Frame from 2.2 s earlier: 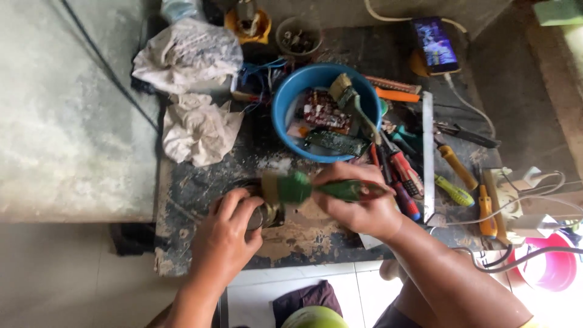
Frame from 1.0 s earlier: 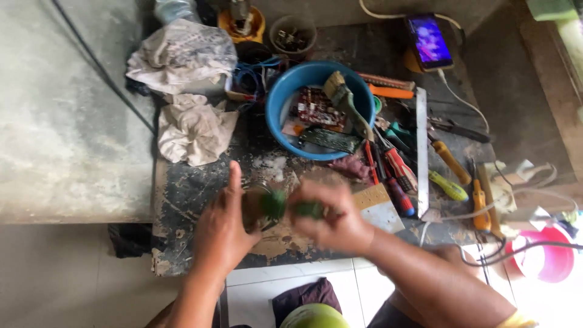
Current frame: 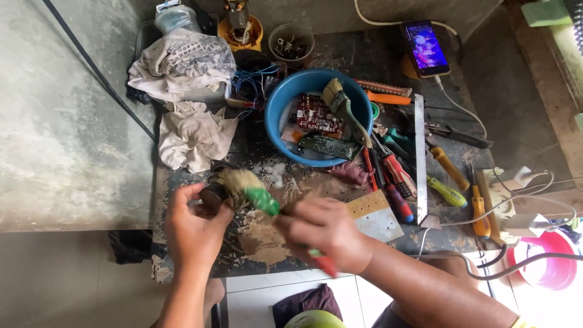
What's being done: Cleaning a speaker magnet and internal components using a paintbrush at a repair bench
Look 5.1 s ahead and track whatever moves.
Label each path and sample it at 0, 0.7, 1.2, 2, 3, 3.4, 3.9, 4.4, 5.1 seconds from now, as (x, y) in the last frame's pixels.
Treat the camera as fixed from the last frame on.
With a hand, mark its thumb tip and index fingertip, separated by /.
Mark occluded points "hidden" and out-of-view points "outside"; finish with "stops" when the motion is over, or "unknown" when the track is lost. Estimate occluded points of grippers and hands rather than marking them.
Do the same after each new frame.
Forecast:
small round speaker with metal frame and magnet: (219, 189) (210, 176) (216, 165) (228, 166) (240, 172) (235, 172) (223, 177) (216, 176) (216, 174)
green paintbrush with red handle tip: (275, 211) (269, 229) (283, 219) (314, 200) (339, 177) (328, 187) (316, 185) (317, 179) (347, 169)
left hand: (226, 205)/(203, 186) (203, 185)/(188, 190) (206, 178)/(208, 177) (216, 181)/(225, 173) (224, 188)/(233, 184) (221, 190)/(228, 183) (208, 192)/(218, 178) (200, 188)/(208, 178) (201, 187)/(216, 179)
right hand: (282, 230)/(281, 230) (268, 246)/(263, 240) (286, 230)/(281, 223) (311, 207)/(314, 193) (333, 189)/(339, 178) (326, 194)/(331, 186) (311, 193)/(317, 193) (311, 188)/(314, 177) (346, 180)/(356, 171)

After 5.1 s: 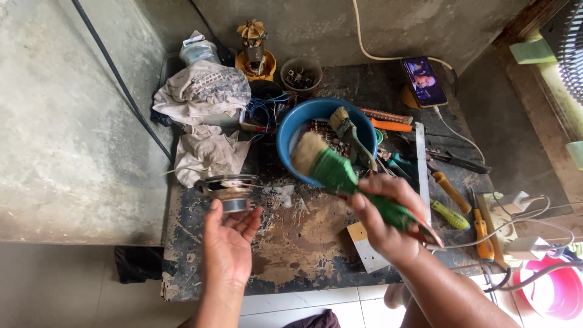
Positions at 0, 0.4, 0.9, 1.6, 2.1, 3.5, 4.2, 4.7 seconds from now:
small round speaker with metal frame and magnet: (231, 191) (244, 190) (232, 193) (239, 200) (247, 197) (251, 196) (245, 195) (236, 197)
green paintbrush with red handle tip: (357, 190) (337, 216) (328, 223) (314, 220) (325, 221) (325, 219) (336, 213) (331, 211)
left hand: (218, 203)/(230, 196) (230, 204)/(247, 201) (222, 206)/(238, 202) (221, 212)/(244, 208) (249, 207)/(241, 208) (269, 211)/(259, 208) (234, 207)/(254, 207) (218, 214)/(250, 210)
right hand: (357, 200)/(365, 191) (335, 228)/(332, 224) (329, 230)/(328, 229) (313, 230)/(314, 223) (321, 228)/(324, 227) (322, 228)/(326, 226) (336, 222)/(336, 210) (336, 215)/(334, 209)

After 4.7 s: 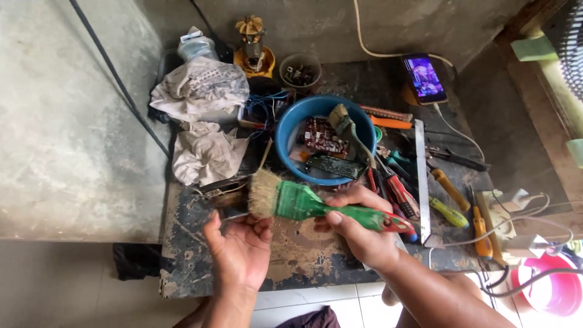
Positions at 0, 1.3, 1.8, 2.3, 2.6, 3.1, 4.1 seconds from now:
small round speaker with metal frame and magnet: (231, 196) (243, 195) (260, 197) (274, 204) (281, 208) (295, 216) (258, 215)
green paintbrush with red handle tip: (326, 209) (328, 220) (323, 217) (316, 232) (327, 219) (320, 213) (327, 220)
left hand: (213, 213)/(245, 209) (254, 210)/(229, 208) (274, 215)/(245, 209) (279, 228)/(263, 213) (283, 236)/(291, 219) (304, 242)/(306, 228) (267, 225)/(244, 202)
right hand: (331, 213)/(329, 207) (321, 224)/(330, 223) (312, 217)/(323, 219) (301, 235)/(314, 235) (316, 224)/(324, 223) (314, 221)/(319, 216) (324, 228)/(323, 227)

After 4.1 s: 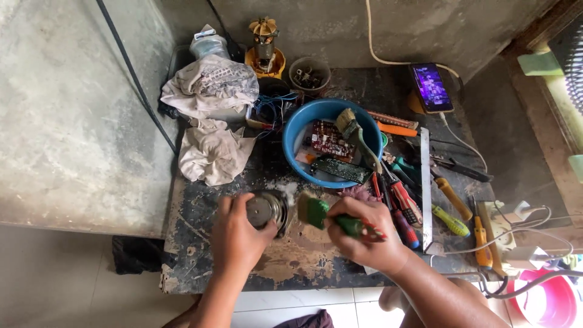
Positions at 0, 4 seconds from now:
small round speaker with metal frame and magnet: (264, 211) (273, 223)
green paintbrush with red handle tip: (335, 220) (263, 176)
right hand: (332, 228)/(331, 226) (256, 179)/(261, 179)

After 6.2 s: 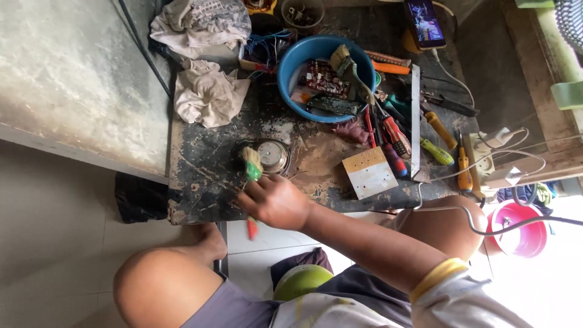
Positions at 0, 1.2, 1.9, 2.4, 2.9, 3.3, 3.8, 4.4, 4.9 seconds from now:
small round speaker with metal frame and magnet: (271, 157) (271, 157) (271, 157) (271, 157) (278, 156) (267, 141) (252, 127) (251, 125) (254, 117)
green paintbrush with red handle tip: (253, 190) (241, 142) (291, 190) (323, 137) (330, 140) (336, 133) (341, 117) (325, 139) (317, 139)
right hand: (241, 202)/(248, 200) (243, 143)/(235, 152) (302, 191)/(294, 188) (316, 145)/(321, 134) (322, 146)/(324, 137) (327, 136)/(331, 129) (329, 130)/(337, 114) (315, 148)/(325, 146) (312, 147)/(319, 144)

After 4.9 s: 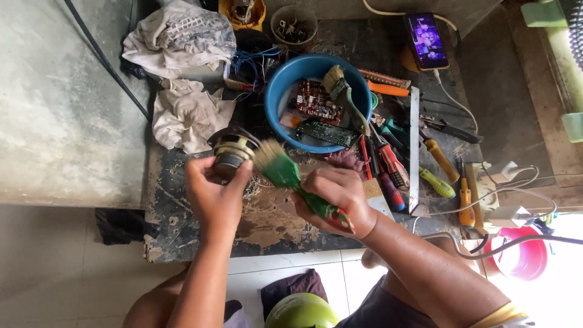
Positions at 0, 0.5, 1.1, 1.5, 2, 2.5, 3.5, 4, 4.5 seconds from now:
small round speaker with metal frame and magnet: (232, 152) (221, 147) (225, 152) (226, 158) (221, 165) (218, 177) (238, 196) (236, 196) (227, 193)
green paintbrush with red handle tip: (300, 189) (285, 190) (286, 200) (291, 199) (291, 200) (315, 175) (310, 209) (301, 211) (297, 199)
left hand: (248, 167)/(217, 161) (219, 151)/(214, 167) (200, 158)/(223, 171) (199, 166)/(220, 173) (196, 170)/(215, 175) (177, 174)/(212, 168) (211, 184)/(225, 180) (208, 182)/(228, 185) (200, 176)/(216, 189)
right hand: (295, 197)/(302, 195) (284, 204)/(289, 199) (282, 209)/(288, 209) (283, 205)/(292, 204) (285, 207)/(292, 204) (310, 184)/(316, 173) (300, 211)/(306, 209) (301, 222)/(300, 216) (301, 205)/(295, 207)

